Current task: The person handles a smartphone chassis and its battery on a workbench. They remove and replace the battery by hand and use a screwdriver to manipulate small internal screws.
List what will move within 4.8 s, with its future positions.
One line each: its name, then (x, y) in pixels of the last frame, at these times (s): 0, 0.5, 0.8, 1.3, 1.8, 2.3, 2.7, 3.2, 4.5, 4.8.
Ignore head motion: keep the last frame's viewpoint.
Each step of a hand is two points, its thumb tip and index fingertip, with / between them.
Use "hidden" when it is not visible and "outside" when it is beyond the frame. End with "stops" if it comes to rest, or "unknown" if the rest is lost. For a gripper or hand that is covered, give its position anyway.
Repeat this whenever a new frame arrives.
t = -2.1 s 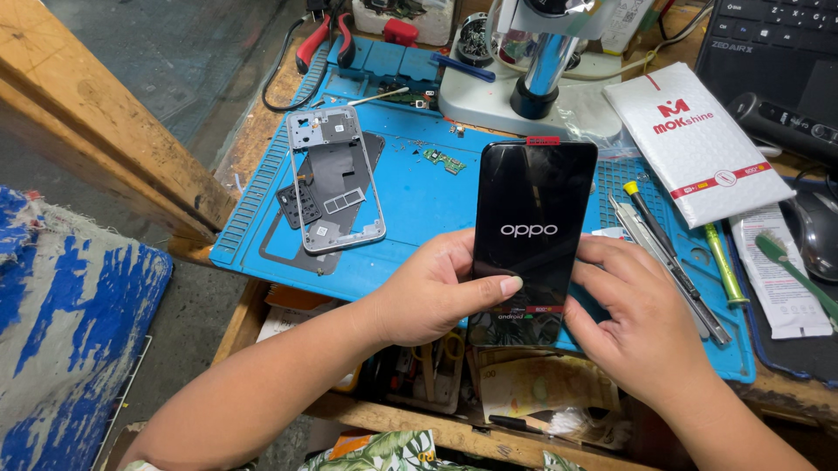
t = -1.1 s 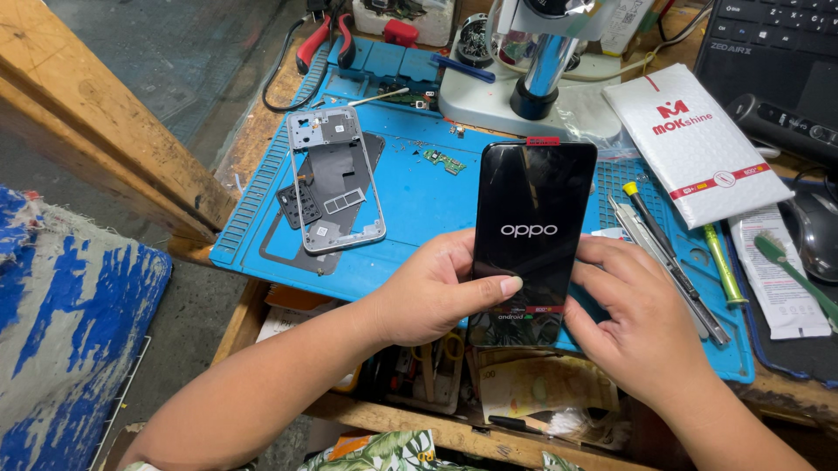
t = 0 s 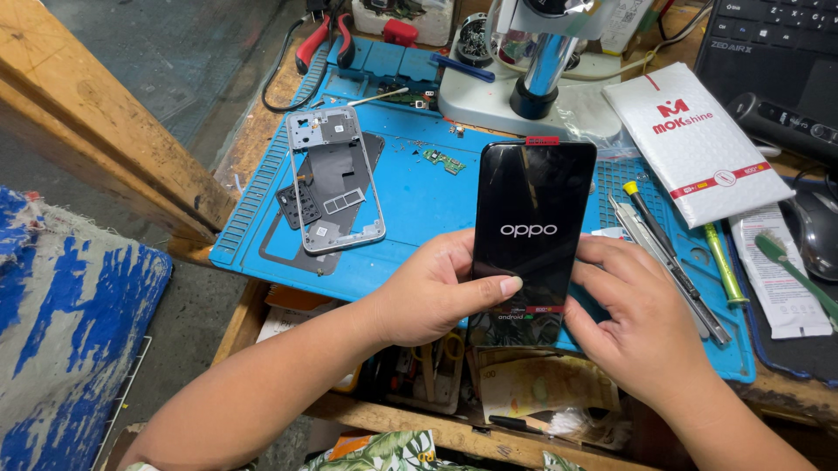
black OPPO smartphone chassis: (528, 243) (528, 243) (528, 243) (529, 243) (528, 243) (529, 243) (529, 242) (526, 243) (519, 234) (513, 224)
left hand: (512, 284)/(534, 258) (512, 286)/(533, 257) (512, 286)/(533, 257) (512, 286)/(534, 257) (513, 286)/(535, 256) (513, 286)/(536, 256) (512, 285)/(536, 254) (514, 281)/(534, 253) (507, 272)/(531, 246) (503, 258)/(517, 206)
right hand: (564, 302)/(561, 267) (564, 303)/(561, 268) (564, 303)/(561, 268) (565, 303)/(562, 266) (565, 303)/(562, 266) (566, 302)/(564, 267) (569, 299)/(572, 254) (577, 279)/(580, 260) (600, 234)/(581, 197) (543, 268)/(530, 230)

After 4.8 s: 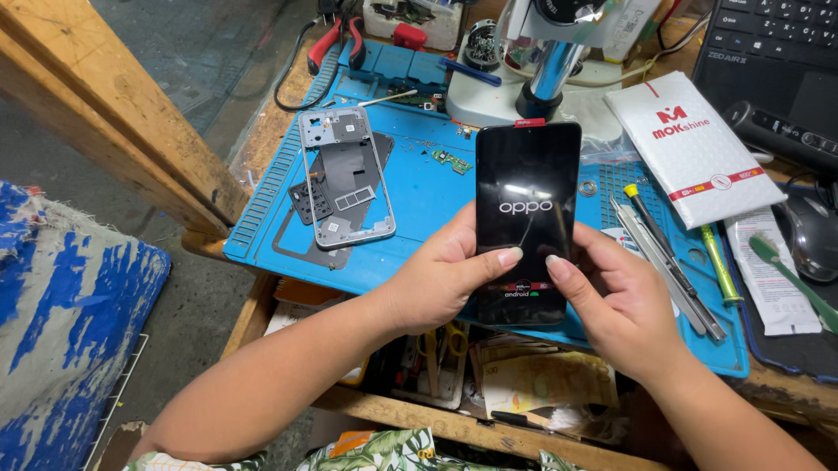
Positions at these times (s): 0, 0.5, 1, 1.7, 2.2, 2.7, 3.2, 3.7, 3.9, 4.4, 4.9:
black OPPO smartphone chassis: (525, 222) (529, 226) (572, 195) (574, 201) (568, 202) (487, 211) (491, 237) (499, 238) (505, 243) (496, 240) (494, 231)
silver phone battery with yellow edges: hidden hidden hidden hidden hidden (511, 229) (508, 265) (512, 265) (518, 267) (510, 267) (516, 254)
left hand: (515, 255)/(528, 205) (516, 252)/(525, 176) (513, 254)/(505, 175) (516, 245)/(524, 212) (515, 237)/(518, 189) (517, 254)/(493, 160) (499, 243)/(531, 183) (503, 233)/(539, 191) (522, 249)/(543, 198) (522, 246)/(534, 194) (524, 248)/(548, 243)
right hand: (554, 265)/(541, 229) (558, 279)/(543, 227) (582, 250)/(582, 206) (577, 260)/(578, 211) (568, 267)/(570, 222) (500, 289)/(497, 245) (590, 264)/(606, 235) (574, 278)/(579, 236) (559, 271)/(565, 230) (553, 244)/(555, 236) (564, 260)/(573, 219)

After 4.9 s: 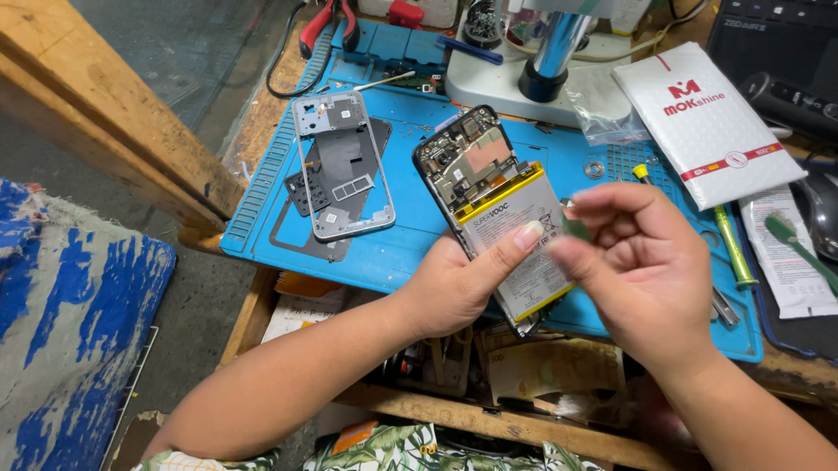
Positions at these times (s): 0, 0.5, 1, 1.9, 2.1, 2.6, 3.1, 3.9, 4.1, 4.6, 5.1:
black OPPO smartphone chassis: (495, 220) (484, 216) (432, 172) (438, 179) stops
silver phone battery with yellow edges: (519, 243) (578, 220) (596, 268) (609, 275) (610, 275) (602, 275) (613, 273) (619, 287) (620, 279) stops
left hand: (527, 237)/(552, 231) (503, 213)/(522, 165) (456, 181)/(462, 113) (461, 188)/(469, 121) stops
right hand: (568, 249)/(577, 206) (609, 224)/(623, 187) (614, 263)/(601, 222) (624, 323)/(603, 273) (637, 326)/(626, 277) (612, 268)/(618, 305) (616, 316)/(594, 261) (627, 275)/(644, 284) (624, 260)/(633, 267) (625, 196)/(648, 246) (621, 191)/(643, 245)

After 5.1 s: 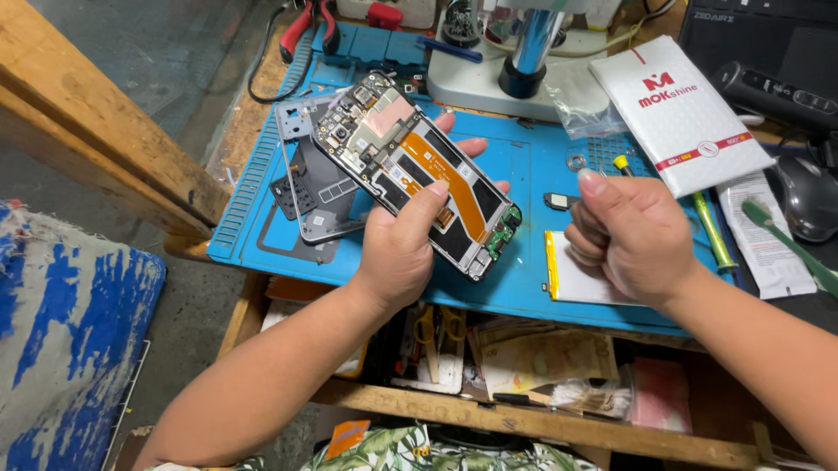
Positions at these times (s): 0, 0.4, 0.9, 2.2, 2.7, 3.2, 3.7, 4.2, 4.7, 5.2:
black OPPO smartphone chassis: (419, 177) (422, 178) (421, 168) (420, 177) (421, 178) (417, 180) (447, 190) (452, 196) (440, 196) (437, 199)
silver phone battery with yellow edges: (598, 268) (598, 268) (598, 268) (587, 255) (586, 259) (586, 259) (581, 256) (627, 229) (519, 257) (505, 248)
left hand: (440, 184)/(445, 121) (441, 186)/(448, 125) (440, 179)/(448, 117) (441, 185)/(446, 123) (439, 188)/(447, 124) (437, 185)/(442, 124) (461, 197)/(477, 138) (420, 170)/(507, 176) (390, 188)/(507, 176) (394, 206)/(500, 170)
right hand: (598, 181)/(622, 233) (604, 219)/(625, 268) (626, 218)/(632, 248) (584, 296)/(567, 245) (563, 190)/(587, 228) (544, 246)/(578, 283) (581, 301)/(567, 251) (655, 237)/(675, 170) (516, 334)/(523, 236) (491, 330)/(490, 257)

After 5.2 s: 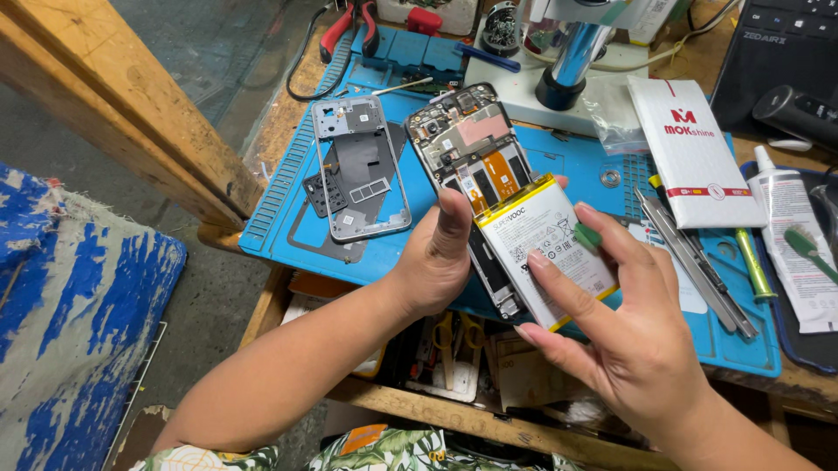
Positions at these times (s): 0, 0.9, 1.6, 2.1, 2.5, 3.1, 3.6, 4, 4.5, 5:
black OPPO smartphone chassis: (482, 201) (504, 209) (508, 212) (525, 227) (542, 233) (625, 262) (646, 286) (651, 305) (658, 323) (658, 344)
silver phone battery with yellow edges: (547, 255) (520, 235) (516, 241) (527, 258) (534, 272) hidden hidden hidden hidden hidden
left hand: (445, 207)/(544, 176) (522, 228)/(554, 202) (514, 221)/(544, 206) (531, 239)/(560, 218) (542, 256)/(562, 201) (616, 298)/(612, 261) (628, 312)/(629, 281) (629, 325)/(635, 291) (627, 339)/(644, 296) (614, 326)/(648, 301)
right hand: (525, 337)/(532, 263) (497, 329)/(509, 259) (591, 260)/(572, 242) (566, 275)/(567, 252) (601, 231)/(598, 198) (653, 283)/(667, 278) (666, 306)/(684, 287) (676, 315)/(685, 296) (679, 332)/(691, 296) (685, 346)/(696, 306)

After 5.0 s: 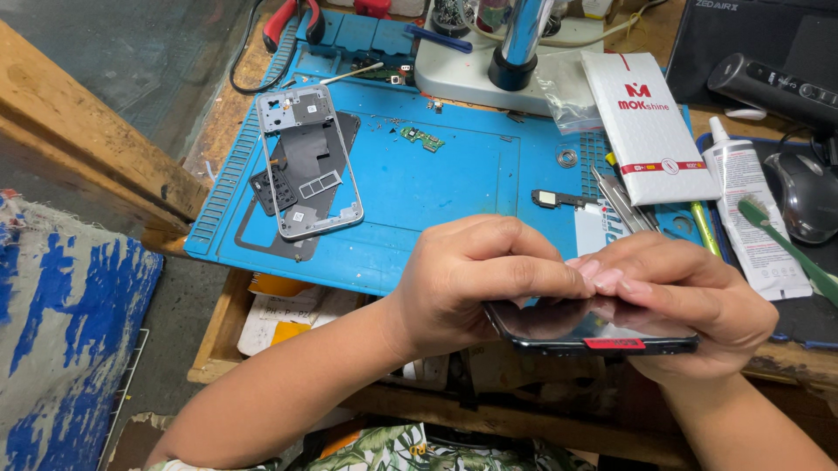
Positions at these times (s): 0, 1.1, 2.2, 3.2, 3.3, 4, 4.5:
black OPPO smartphone chassis: (592, 327) (594, 300) (587, 284) (600, 261) (600, 266) (591, 294) (586, 315)
left hand: (552, 312)/(577, 285) (571, 326)/(577, 282) (575, 310)/(565, 274) (588, 299)/(575, 261) (588, 305)/(574, 267) (575, 321)/(587, 277) (569, 336)/(588, 292)
right hand: (620, 327)/(625, 287) (620, 308)/(629, 276) (608, 307)/(622, 282) (616, 287)/(636, 280) (621, 296)/(637, 285) (617, 311)/(626, 275) (616, 337)/(623, 293)

